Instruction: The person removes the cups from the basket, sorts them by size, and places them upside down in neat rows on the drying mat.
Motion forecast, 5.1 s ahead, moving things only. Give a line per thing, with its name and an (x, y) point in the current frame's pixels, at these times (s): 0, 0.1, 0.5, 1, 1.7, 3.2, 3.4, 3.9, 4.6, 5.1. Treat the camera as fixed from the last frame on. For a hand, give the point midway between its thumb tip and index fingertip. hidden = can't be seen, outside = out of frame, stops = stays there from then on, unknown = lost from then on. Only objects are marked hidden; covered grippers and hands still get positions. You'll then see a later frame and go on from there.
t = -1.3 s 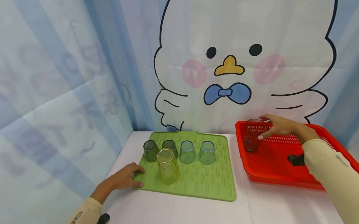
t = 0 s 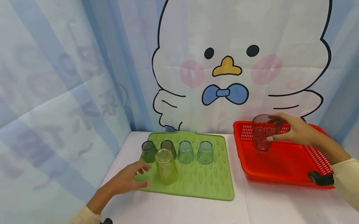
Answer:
tall gray glass: (265, 132) (267, 133) (265, 144) (245, 173) (215, 200) (206, 190) (205, 190) (207, 187) (213, 189) (207, 188)
left hand: (152, 174) (155, 175) (172, 175) (191, 182) (211, 197) (204, 187) (202, 185) (196, 182) (195, 189) (191, 188)
right hand: (267, 128) (269, 129) (269, 142) (248, 172) (218, 198) (204, 203) (208, 202) (221, 194) (232, 185) (225, 181)

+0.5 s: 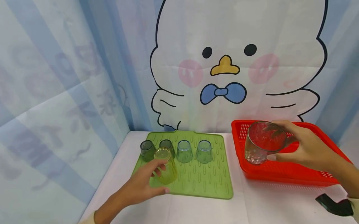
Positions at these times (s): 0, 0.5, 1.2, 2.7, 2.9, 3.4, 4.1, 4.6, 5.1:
tall gray glass: (263, 142) (243, 171) (214, 198) (205, 188) (204, 188) (206, 186) (212, 188) (206, 186) (206, 177)
left hand: (171, 174) (190, 180) (210, 196) (203, 186) (200, 184) (195, 180) (194, 188) (190, 187) (170, 191)
right hand: (267, 140) (246, 170) (217, 196) (203, 202) (207, 200) (219, 193) (231, 183) (224, 179) (220, 171)

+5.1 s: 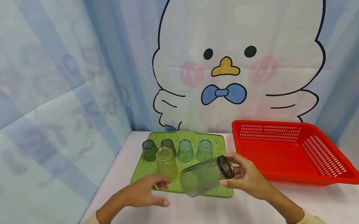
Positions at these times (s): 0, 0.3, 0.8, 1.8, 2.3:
tall gray glass: (206, 175) (207, 172) (205, 167) (197, 166) (195, 165)
left hand: (172, 188) (159, 183) (152, 175) stops
right hand: (221, 169) (219, 164) (212, 159) (199, 157) (197, 157)

